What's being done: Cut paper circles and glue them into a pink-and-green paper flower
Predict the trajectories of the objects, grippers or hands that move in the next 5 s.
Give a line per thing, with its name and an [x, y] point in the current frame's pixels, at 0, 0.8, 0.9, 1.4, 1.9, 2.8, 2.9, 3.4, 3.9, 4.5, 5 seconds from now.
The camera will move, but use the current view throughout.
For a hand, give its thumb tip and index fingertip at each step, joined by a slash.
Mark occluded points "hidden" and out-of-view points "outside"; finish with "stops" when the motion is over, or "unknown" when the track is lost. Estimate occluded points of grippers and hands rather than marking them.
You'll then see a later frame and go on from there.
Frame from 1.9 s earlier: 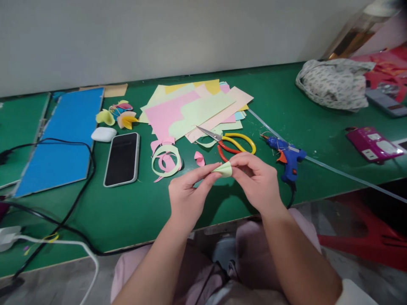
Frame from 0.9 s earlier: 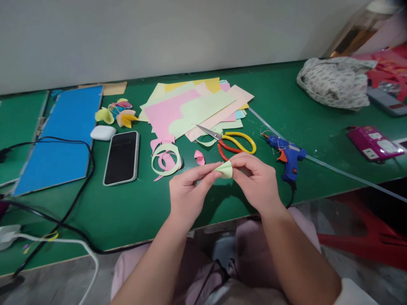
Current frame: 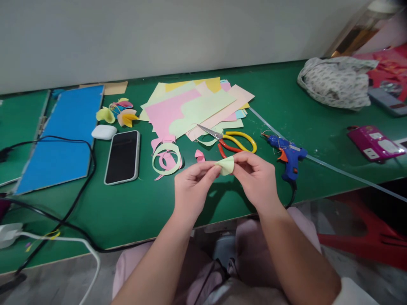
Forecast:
folded light green paper circle: [226, 165] [228, 162] [228, 161] [230, 162] [226, 164] [221, 162] [221, 162] [222, 167] [223, 170] [223, 172] [224, 176]
left hand: [221, 167]/[219, 166] [225, 169]/[224, 170] [224, 169]/[224, 170] [223, 169]/[224, 168] [216, 165]/[216, 158] [217, 166]/[216, 159] [219, 167]/[218, 159] [217, 169]/[222, 165] [219, 171]/[222, 171] [220, 176]/[222, 176] [221, 176]/[221, 178]
right hand: [229, 165]/[227, 164] [229, 160]/[230, 160] [229, 160]/[230, 159] [231, 159]/[232, 159] [228, 162]/[227, 162] [230, 163]/[225, 161] [229, 163]/[225, 161] [226, 166]/[225, 168] [227, 169]/[226, 173] [225, 171]/[225, 174] [225, 173]/[227, 175]

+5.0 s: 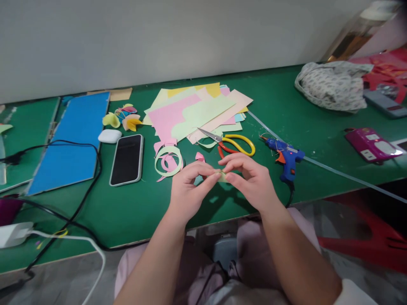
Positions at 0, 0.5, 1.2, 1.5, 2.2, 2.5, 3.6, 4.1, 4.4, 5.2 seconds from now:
folded light green paper circle: [222, 176] [222, 176] [218, 178] [218, 178] [220, 177] [219, 177] [220, 174] [221, 171] [222, 171] [224, 168]
left hand: [219, 176]/[220, 178] [219, 171]/[210, 152] [217, 169]/[207, 148] [217, 169]/[205, 151] [217, 167]/[203, 149] [217, 167]/[203, 154] [217, 167]/[202, 152] [218, 168]/[205, 154] stops

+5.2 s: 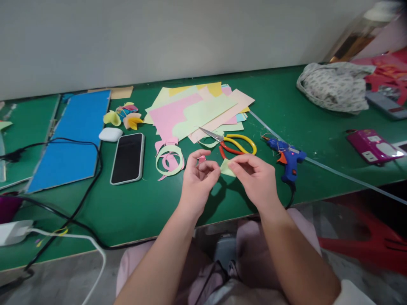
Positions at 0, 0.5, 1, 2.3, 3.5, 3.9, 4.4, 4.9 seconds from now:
folded light green paper circle: [226, 168] [226, 167] [225, 168] [224, 173] [231, 178] [228, 177] [230, 168] [227, 166]
left hand: [221, 168]/[209, 154] [218, 169]/[209, 152] [217, 170]/[223, 167] [219, 175]/[227, 172] [223, 185]/[233, 187] [219, 182]/[228, 180] [221, 177]/[227, 166] [222, 173]/[223, 164]
right hand: [229, 164]/[228, 165] [230, 162]/[229, 163] [230, 157]/[226, 158] [225, 173]/[223, 168] [234, 176]/[231, 178] [228, 178]/[231, 168] [229, 175]/[238, 170] [228, 169]/[235, 166]

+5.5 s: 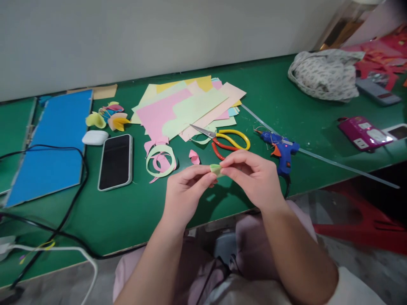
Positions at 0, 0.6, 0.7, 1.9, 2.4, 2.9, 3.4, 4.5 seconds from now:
left hand: [216, 174]/[215, 171] [212, 172]/[212, 169] [214, 173]/[213, 169] [213, 181]/[214, 176] [211, 176]/[209, 172] [210, 175]/[206, 172] [211, 175]/[211, 171] [216, 171]/[213, 170]
right hand: [221, 168]/[221, 168] [215, 170]/[220, 166] [216, 170]/[220, 166] [219, 169]/[216, 167] [213, 174]/[215, 172] [217, 172]/[216, 169] [217, 173]/[215, 170] [223, 166]/[221, 154]

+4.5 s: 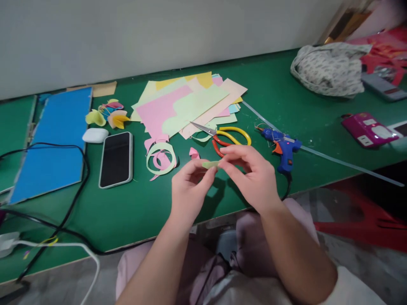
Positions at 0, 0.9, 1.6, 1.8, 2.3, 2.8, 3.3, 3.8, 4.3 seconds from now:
folded light green paper circle: [211, 164] [215, 163] [218, 159] [218, 158] [218, 160] [208, 160] [214, 163] [216, 166] [214, 162]
left hand: [217, 169]/[213, 168] [214, 170]/[206, 158] [211, 167]/[213, 162] [214, 167]/[217, 163] [213, 167]/[214, 169] [206, 166]/[206, 171] [212, 166]/[215, 163] [210, 166]/[212, 160] [213, 166]/[210, 169]
right hand: [224, 163]/[222, 152] [220, 165]/[216, 164] [216, 167]/[217, 167] [219, 163]/[218, 163] [219, 167]/[216, 166] [230, 158]/[227, 157] [219, 164]/[216, 162] [222, 163]/[220, 163] [218, 164]/[218, 163]

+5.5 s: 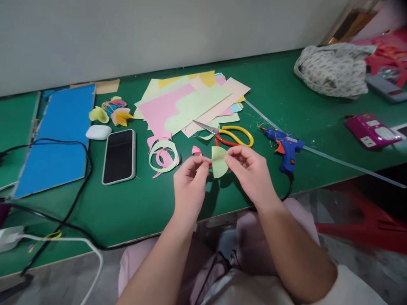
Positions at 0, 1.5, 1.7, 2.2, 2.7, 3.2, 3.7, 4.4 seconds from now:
folded light green paper circle: [219, 161] [219, 160] [217, 160] [220, 161] [219, 158] [218, 162] [217, 161] [225, 170]
left hand: [209, 161]/[211, 162] [214, 161]/[211, 161] [213, 160]/[210, 160] [215, 161]/[212, 161] [219, 163]/[215, 160] [219, 164]/[216, 165] [219, 164]/[214, 166] [217, 168]/[219, 165]
right hand: [225, 158]/[225, 159] [231, 154]/[232, 154] [233, 151]/[233, 150] [229, 157]/[228, 157] [222, 161]/[223, 161] [225, 160]/[224, 161] [224, 160]/[223, 161] [231, 162]/[227, 163]

